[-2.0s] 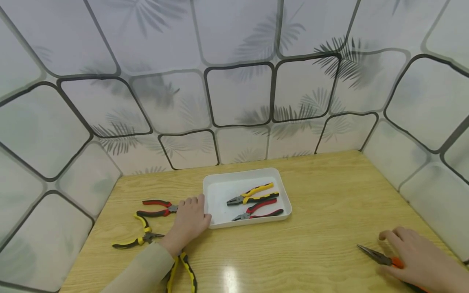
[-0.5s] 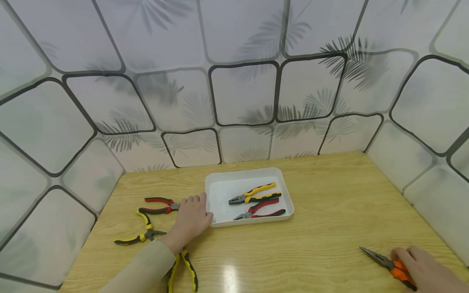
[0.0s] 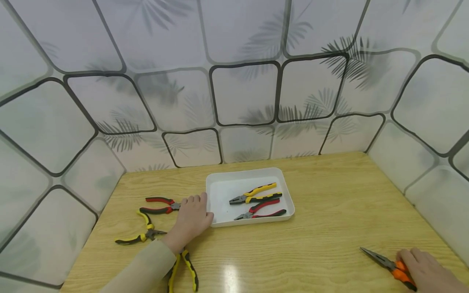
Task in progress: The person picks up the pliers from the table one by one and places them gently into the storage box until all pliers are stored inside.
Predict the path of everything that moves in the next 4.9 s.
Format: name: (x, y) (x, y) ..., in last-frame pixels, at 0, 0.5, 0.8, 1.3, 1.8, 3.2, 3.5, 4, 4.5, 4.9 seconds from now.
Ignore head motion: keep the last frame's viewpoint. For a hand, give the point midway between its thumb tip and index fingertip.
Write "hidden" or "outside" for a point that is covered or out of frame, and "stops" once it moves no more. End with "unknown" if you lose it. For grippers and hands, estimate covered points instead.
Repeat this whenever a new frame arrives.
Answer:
orange-handled needle-nose pliers: (397, 268) (397, 267) (396, 265) (395, 258) (390, 245) (367, 225) (364, 224) (357, 220) (352, 217) (348, 215)

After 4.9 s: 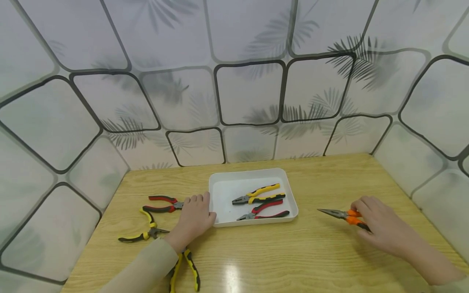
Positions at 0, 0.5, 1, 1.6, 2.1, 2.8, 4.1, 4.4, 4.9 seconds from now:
orange-handled needle-nose pliers: (353, 217) (348, 214) (342, 210) (334, 205) (327, 201) (319, 196) (299, 192) (295, 189) (286, 184)
right hand: (353, 221) (349, 217) (343, 213) (335, 208) (329, 202) (322, 198) (301, 193) (298, 190) (288, 185)

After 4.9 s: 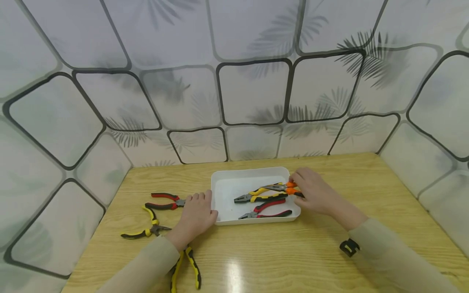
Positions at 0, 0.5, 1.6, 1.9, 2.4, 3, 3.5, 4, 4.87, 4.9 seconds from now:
orange-handled needle-nose pliers: (290, 188) (285, 188) (269, 186) (266, 185) (260, 184) stops
right hand: (292, 189) (288, 189) (271, 187) (267, 186) (262, 186) stops

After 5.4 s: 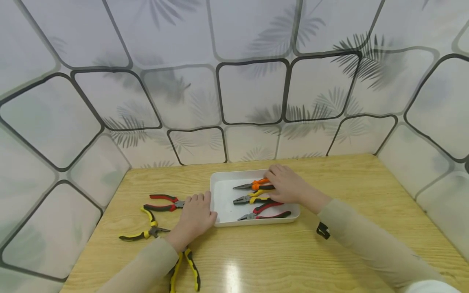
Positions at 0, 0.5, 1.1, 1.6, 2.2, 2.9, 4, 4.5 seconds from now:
right hand: (266, 186) (277, 184) (287, 185) (292, 188) (294, 194) stops

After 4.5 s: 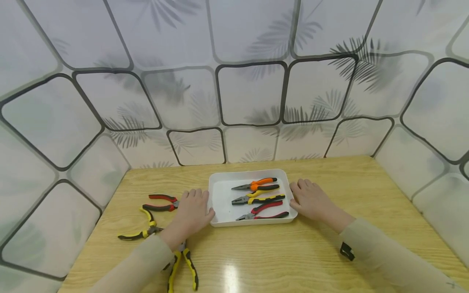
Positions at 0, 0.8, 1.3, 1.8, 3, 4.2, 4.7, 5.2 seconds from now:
left hand: (208, 205) (202, 199) (196, 199) (191, 202) (178, 198) (171, 198) stops

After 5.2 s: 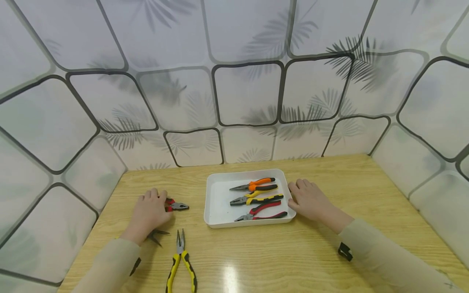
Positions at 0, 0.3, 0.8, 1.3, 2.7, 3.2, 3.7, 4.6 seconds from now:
red and black pliers: (169, 205) (169, 206) (169, 206) (168, 207) (171, 200) (172, 199) (177, 195) (184, 190)
left hand: (169, 203) (169, 204) (170, 203) (169, 204) (173, 201) (173, 198) (177, 195) (185, 190)

